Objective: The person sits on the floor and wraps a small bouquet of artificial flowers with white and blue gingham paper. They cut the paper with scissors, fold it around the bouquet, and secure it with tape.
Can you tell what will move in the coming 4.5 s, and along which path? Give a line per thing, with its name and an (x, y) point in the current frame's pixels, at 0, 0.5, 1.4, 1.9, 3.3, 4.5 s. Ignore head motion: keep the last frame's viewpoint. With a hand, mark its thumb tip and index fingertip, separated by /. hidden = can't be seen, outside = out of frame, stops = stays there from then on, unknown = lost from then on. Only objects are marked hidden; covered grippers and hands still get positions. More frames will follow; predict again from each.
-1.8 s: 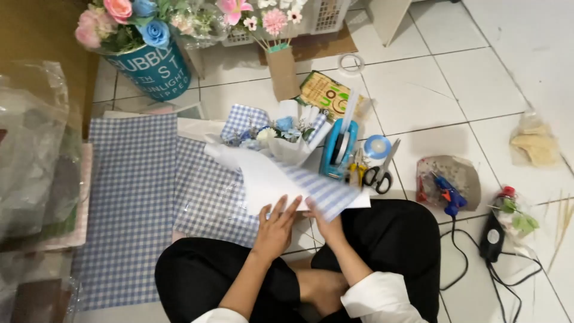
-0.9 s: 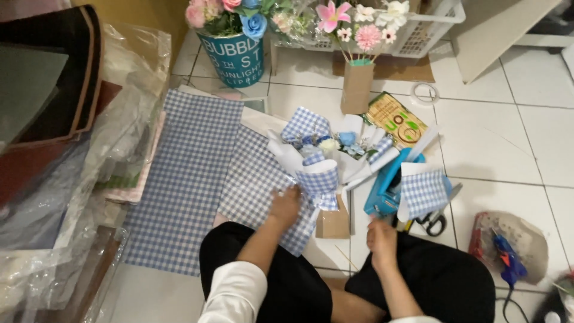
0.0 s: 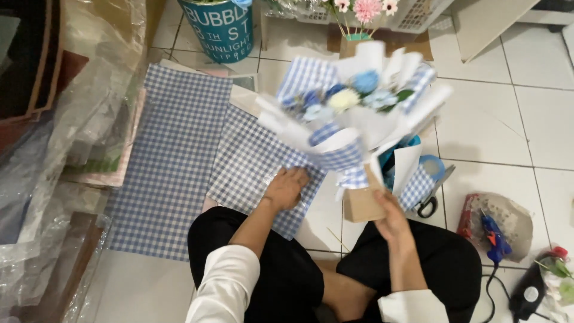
blue and white wrapped bouquet with cardboard base: (352, 126) (386, 121) (394, 115) (395, 114) (417, 125) (332, 132)
plastic pack of white wrapping paper: (244, 99) (244, 99) (273, 106) (273, 115) (286, 165) (225, 189)
plastic pack of blue gingham paper: (260, 170) (264, 169) (244, 167) stops
left hand: (298, 194)/(305, 181) (309, 203)/(308, 199) (314, 145)/(301, 121) (297, 149)/(289, 138) (300, 225)/(311, 208) (191, 248)/(197, 231)
right hand: (376, 190)/(369, 184) (399, 188)/(392, 181) (399, 187)/(390, 175) (396, 186)/(390, 177) (407, 201)/(405, 188) (349, 192)/(342, 187)

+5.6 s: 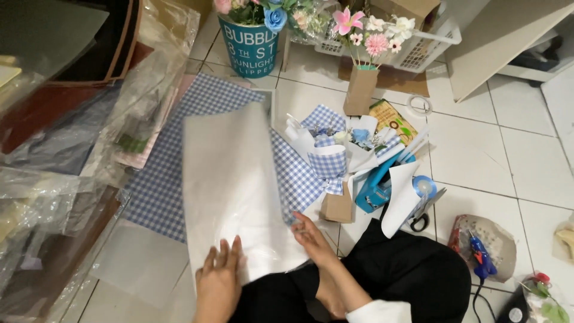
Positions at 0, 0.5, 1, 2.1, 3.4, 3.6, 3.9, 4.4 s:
plastic pack of white wrapping paper: (235, 193) (228, 201) (236, 193) (234, 196) (196, 223) (200, 211) (184, 170) (178, 168)
white wrapping paper sheet: hidden hidden hidden hidden (271, 217) (267, 211) (259, 181) (315, 199)
left hand: (242, 261)/(235, 239) (252, 248)/(259, 256) (283, 251)/(269, 228) (272, 244)/(261, 245) (257, 210)/(254, 218) (257, 209)/(259, 215) (182, 202)/(161, 189) (198, 165)/(206, 165)
right hand: (296, 233)/(294, 214) (324, 213)/(321, 205) (318, 220)/(314, 209) (329, 228)/(335, 213) (298, 219)/(288, 219) (270, 228)/(260, 217) (298, 160)/(287, 156) (408, 191)/(402, 183)

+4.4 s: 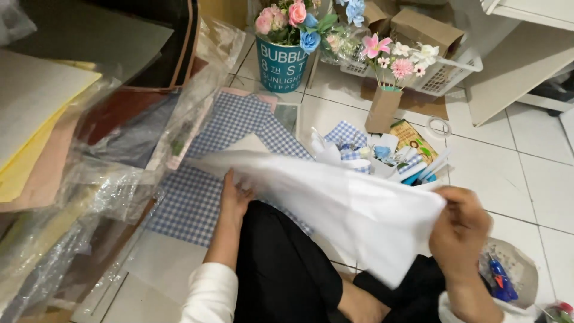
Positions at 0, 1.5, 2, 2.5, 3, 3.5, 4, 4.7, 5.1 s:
plastic pack of white wrapping paper: (229, 166) (284, 178) (266, 183) (260, 146) (241, 106) stops
white wrapping paper sheet: (350, 205) (446, 226) (372, 195) (401, 150) (356, 189) (318, 160) (323, 190) (351, 244) (345, 146)
left hand: (231, 169)/(236, 170) (317, 127)/(299, 96) (265, 177)/(279, 154) (312, 172)/(314, 177) (344, 176)/(331, 165) (274, 164)/(270, 168) (299, 197)/(287, 184) (314, 152)/(319, 154) (383, 152)/(390, 105)
right hand: (440, 203)/(435, 195) outside (501, 235)/(508, 220) (481, 232)/(479, 226) (401, 284)/(390, 271) (364, 238)/(362, 232) (364, 255)/(374, 230) (411, 283)/(413, 267) (397, 222)/(402, 207)

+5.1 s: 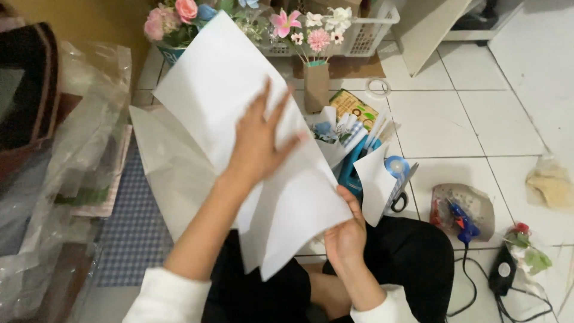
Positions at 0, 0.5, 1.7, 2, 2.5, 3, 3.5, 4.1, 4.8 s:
small blue gingham paper piece with white back: (377, 182) (377, 183) (424, 127) stops
white wrapping paper sheet: (260, 148) (209, 166) (212, 163) (211, 165) (201, 184) (200, 181) (204, 189) (206, 202) (208, 204)
black-handled scissors: (401, 191) (401, 191) (401, 188) (395, 192) (314, 278) (302, 280) (290, 260) (298, 278) (291, 260)
left hand: (298, 145)/(287, 94) (233, 219)/(241, 199) (227, 233)/(229, 212) (227, 233)/(228, 209) (247, 234)/(245, 205) (245, 232)/(249, 210) (212, 255)/(223, 225) (213, 283)/(217, 244) (219, 293)/(218, 250)
right hand: (337, 210)/(340, 191) (380, 209)/(399, 175) (391, 192)/(408, 188) (388, 191)/(402, 189) (341, 301)/(304, 285) (319, 281)/(285, 289) (311, 260)/(270, 260) (318, 280)/(278, 278) (301, 265)/(288, 250)

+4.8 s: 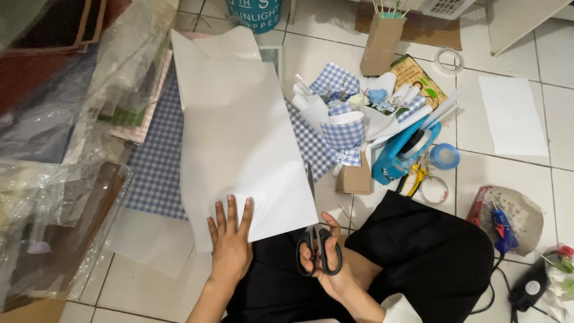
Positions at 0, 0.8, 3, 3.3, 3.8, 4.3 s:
small blue gingham paper piece with white back: (513, 116) (513, 116) (476, 144) (458, 171) (448, 185) (467, 189)
white wrapping paper sheet: (244, 153) (259, 126) (252, 147) (259, 144) (252, 156) (247, 151)
black-handled scissors: (317, 226) (325, 83) (399, 208) hidden hidden hidden
left hand: (241, 241)/(248, 201) (247, 234)/(246, 200) (257, 216)/(251, 195) (270, 214)/(257, 186) (263, 215)/(248, 184) (253, 207)/(248, 182)
right hand: (335, 237)/(320, 217) (341, 77)/(320, 83) (443, 169)/(437, 168) (405, 195)/(400, 199) (392, 194)/(398, 199) (299, 209)/(304, 176)

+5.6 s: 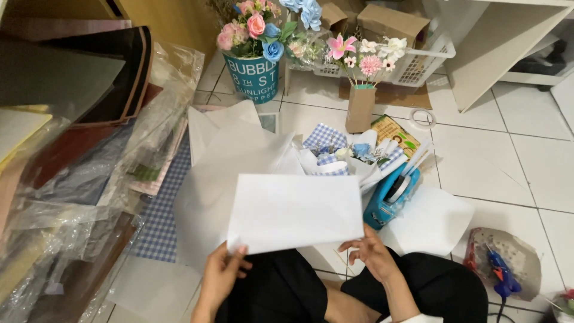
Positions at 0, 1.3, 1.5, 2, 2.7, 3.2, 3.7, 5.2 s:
white wrapping paper sheet: (296, 211) (282, 234) (298, 215) (341, 194) (355, 203) (332, 197) (325, 200) (341, 197)
left hand: (244, 248)/(247, 246) (284, 276)/(274, 255) (288, 252)/(283, 235) (323, 207)/(314, 198) (316, 214)/(312, 210) (313, 212)/(311, 211) (308, 186)/(299, 192) (326, 226)/(318, 211)
right hand: (361, 246)/(351, 217) (333, 244)/(321, 236) (352, 240)/(347, 216) (394, 219)/(386, 217) (417, 221)/(417, 222) (382, 236)/(377, 219) (328, 256)/(316, 238) (361, 209)/(359, 211)

